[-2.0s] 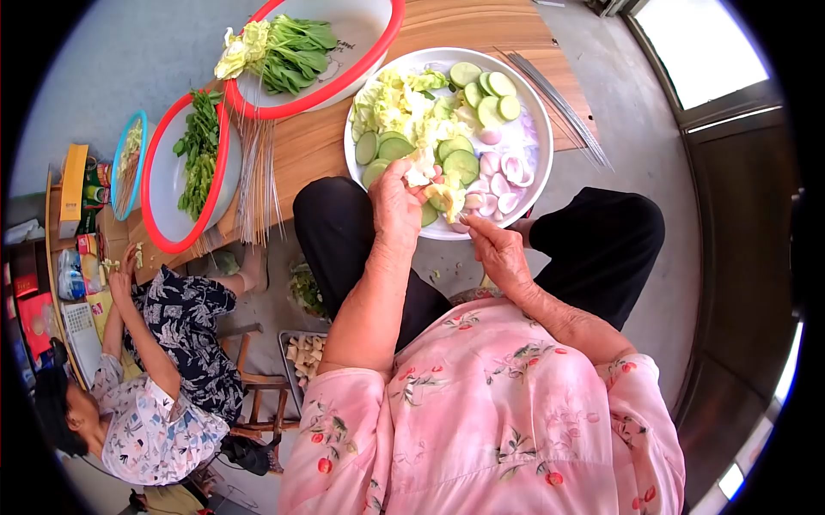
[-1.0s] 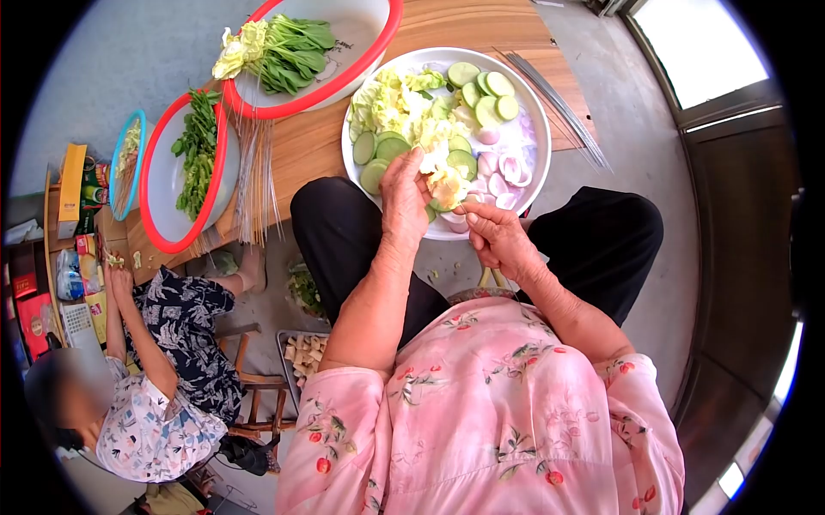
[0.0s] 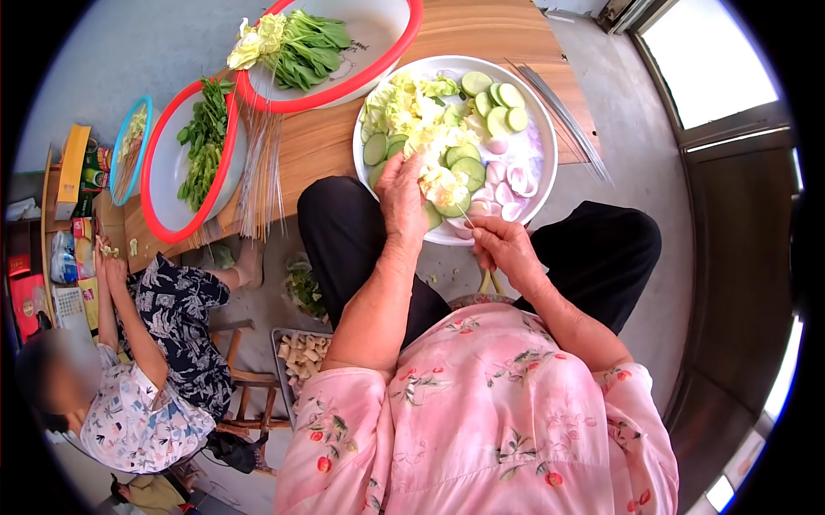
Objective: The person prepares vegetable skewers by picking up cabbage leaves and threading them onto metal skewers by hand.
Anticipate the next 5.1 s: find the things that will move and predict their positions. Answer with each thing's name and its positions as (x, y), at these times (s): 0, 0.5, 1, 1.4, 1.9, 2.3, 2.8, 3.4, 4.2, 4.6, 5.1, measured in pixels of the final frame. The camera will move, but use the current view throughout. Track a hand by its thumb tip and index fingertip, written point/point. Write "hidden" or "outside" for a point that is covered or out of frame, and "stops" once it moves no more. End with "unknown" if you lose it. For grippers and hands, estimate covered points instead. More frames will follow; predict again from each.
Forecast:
metal skewer loaded with cabbage: (443, 188) (424, 180) (384, 100) (301, 29) (268, 44) stops
thin metal skewer: hidden hidden hidden hidden hidden hidden hidden (564, 117) (505, 181) (503, 171) (505, 170)
pale yellow cabbage leaf: hidden hidden hidden hidden hidden hidden hidden hidden hidden (420, 127) (407, 137)
left hand: (419, 154)/(418, 146) (382, 150)/(389, 145) (343, 150)/(367, 146) (340, 147)/(357, 146) (340, 149)/(351, 145) (351, 157)/(357, 152) (416, 164)/(417, 162) (428, 173)/(428, 171) (442, 161)/(446, 165) (454, 166)/(448, 151) (409, 152)/(397, 143)
right hand: (477, 228)/(467, 225) (485, 255)/(482, 249) (433, 178)/(430, 178) (306, 66)/(312, 70) (247, 76)/(254, 84) (378, 48)/(379, 45) (587, 161)/(590, 157) (595, 170)/(594, 168) (549, 206)/(545, 198) stops

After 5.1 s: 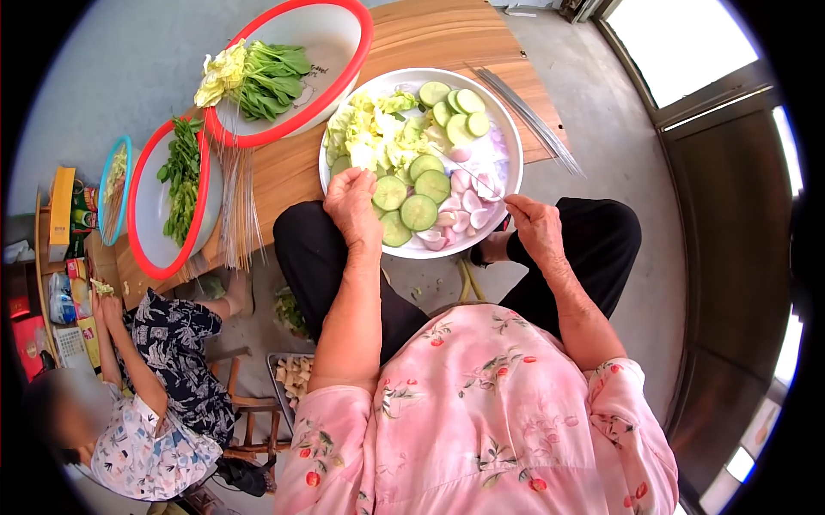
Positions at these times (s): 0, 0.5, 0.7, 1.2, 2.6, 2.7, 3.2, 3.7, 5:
thin metal skewer: (467, 178) (461, 175) (460, 179) (463, 184) (435, 175) (435, 178) (445, 137) (431, 128) (419, 186)
pale yellow cabbage leaf: (366, 157) (370, 164) (370, 162) (384, 170) (385, 176) (387, 178) (388, 176) (385, 175) (368, 164)
left hand: (369, 172)/(357, 164) (376, 178)/(369, 164) (372, 174)/(368, 163) (357, 171)/(356, 165) (357, 170)/(365, 166) (360, 171)/(371, 166) (367, 172)/(373, 170) (366, 168)/(372, 165) (315, 165)/(348, 151)
right hand: (512, 206)/(508, 200) (507, 202)/(505, 196) (508, 207)/(505, 200) (514, 207)/(510, 201) (484, 201)/(480, 195) (484, 204)/(479, 197) (489, 162)/(484, 158) (478, 144)/(476, 149) (477, 219)/(470, 219)

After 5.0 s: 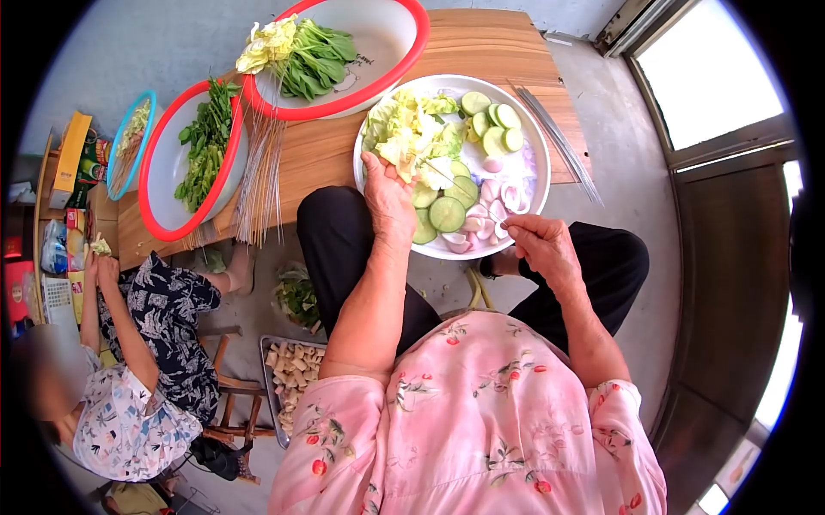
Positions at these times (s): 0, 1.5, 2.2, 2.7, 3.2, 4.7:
thin metal skewer: (462, 189) (465, 180) (460, 197) (452, 187) (450, 188) (446, 210)
left hand: (362, 151)/(391, 144) (401, 160)/(405, 145) (379, 154)/(381, 146) (386, 151)/(397, 143) (402, 159)/(403, 154) (384, 160)/(388, 156)
right hand: (512, 229)/(505, 227) (508, 224)/(500, 221) (513, 244)/(504, 242) (499, 229)/(490, 229) (497, 230)/(492, 228) (495, 249)/(491, 243)

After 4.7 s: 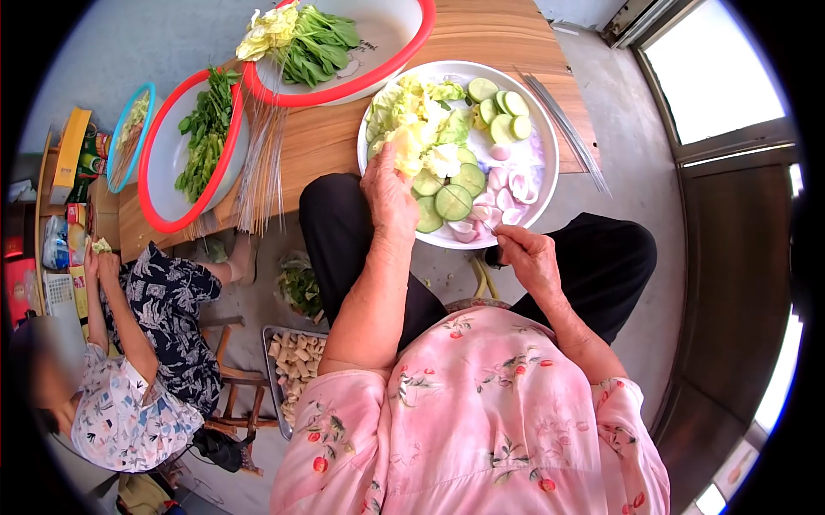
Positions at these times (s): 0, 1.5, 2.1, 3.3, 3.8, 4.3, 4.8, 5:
thin metal skewer: (451, 197) (447, 195) (452, 194) (506, 183) (497, 190) (518, 179) stops
pale yellow cabbage leaf: (421, 152) (424, 154) (432, 156) (503, 176) (493, 181) (517, 171) (510, 174) (511, 175)
small pale cabbage leaf: hidden hidden hidden (449, 161) (439, 175) (463, 178) (460, 179) (458, 184)
left hand: (387, 145)/(392, 141) (409, 153)/(403, 140) (420, 160)/(411, 147) (446, 176)/(445, 160) (429, 166)/(431, 158) (462, 193)/(464, 166) (450, 200)/(468, 187) (452, 197)/(470, 183)
right hand: (502, 238)/(497, 231) (487, 243)/(478, 242) (489, 242)/(480, 242) (528, 228)/(518, 225) (519, 231)/(511, 229) (536, 225)/(527, 221) stops

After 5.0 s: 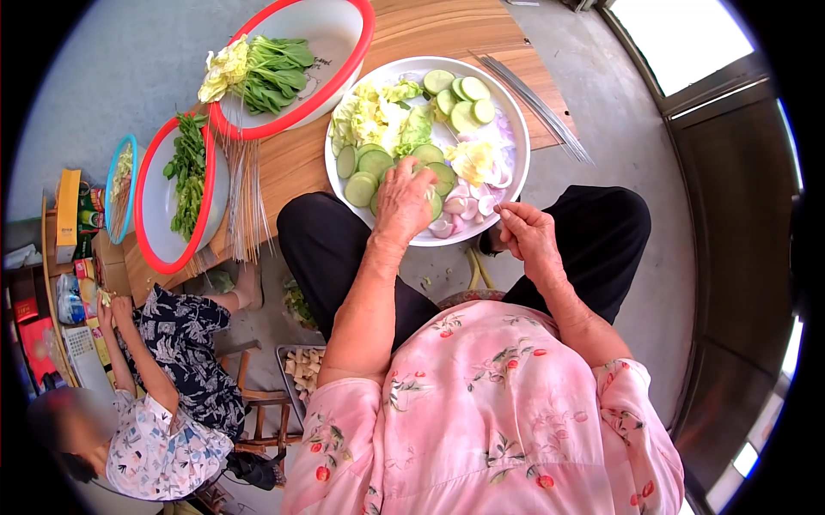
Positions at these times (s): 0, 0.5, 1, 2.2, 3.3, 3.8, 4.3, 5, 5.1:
thin metal skewer: (477, 169) (440, 195) (432, 206) (430, 205) (427, 207) (426, 205) (420, 198) (427, 196) (431, 194)
pale yellow cabbage leaf: (473, 162) (437, 188) (428, 203) (427, 202) (425, 203) (424, 203) (422, 197) (427, 196) (434, 198)
small pale cabbage leaf: (424, 182) (382, 164) (382, 161) (393, 170) (392, 174) (392, 175) (396, 173) (409, 172) (418, 175)
left hand: (420, 195)/(435, 178) (375, 166)/(369, 153) (370, 163)/(367, 160) (380, 169)/(384, 166) (374, 173)/(380, 165) (374, 175)/(379, 166) (377, 170)/(386, 164) (394, 165)/(407, 159) (405, 166)/(417, 162)
right hand: (504, 211)/(495, 210) (483, 233)/(474, 233) (475, 244)/(468, 244) (473, 241)/(466, 237) (471, 243)/(465, 236) (470, 239)/(466, 230) (456, 228)/(452, 219) stops

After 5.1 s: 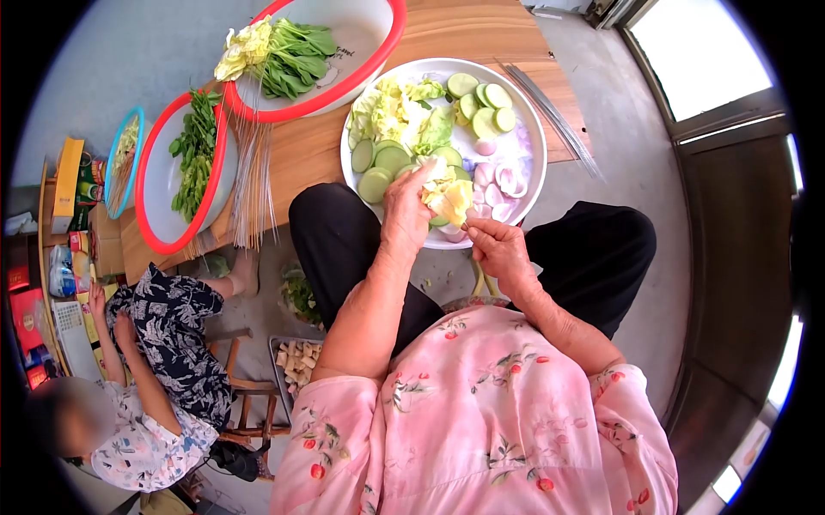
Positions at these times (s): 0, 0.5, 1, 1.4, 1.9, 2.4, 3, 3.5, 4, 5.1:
thin metal skewer: (447, 196) (469, 156) (449, 168) (438, 158) (450, 157) (480, 175) (481, 164) (484, 164) (480, 151) (458, 194)
pale yellow cabbage leaf: (450, 200) (472, 160) (451, 170) (439, 159) (451, 158) (480, 179) (481, 168) (484, 168) (480, 154) (465, 199)
small pale cabbage leaf: (436, 175) (461, 137) (442, 154) (430, 144) (439, 141) (474, 161) (479, 150) (481, 150) (480, 140) (445, 177)
left hand: (424, 164)/(436, 162) (419, 163)/(425, 166) (411, 165)/(413, 165) (411, 167)/(414, 167) (407, 165)/(409, 164) (407, 166)/(409, 164) (410, 166)/(411, 164) (408, 164)/(411, 163) (411, 165)/(412, 163) (389, 146)/(397, 144)
right hand: (469, 229)/(463, 226) (487, 187)/(479, 187) (469, 190)/(461, 194) (456, 179)/(449, 182) (470, 181)/(462, 181) (495, 201)/(487, 203) (490, 189)/(480, 189) (495, 191)/(488, 189) (483, 175)/(475, 176) (486, 224)/(479, 215)

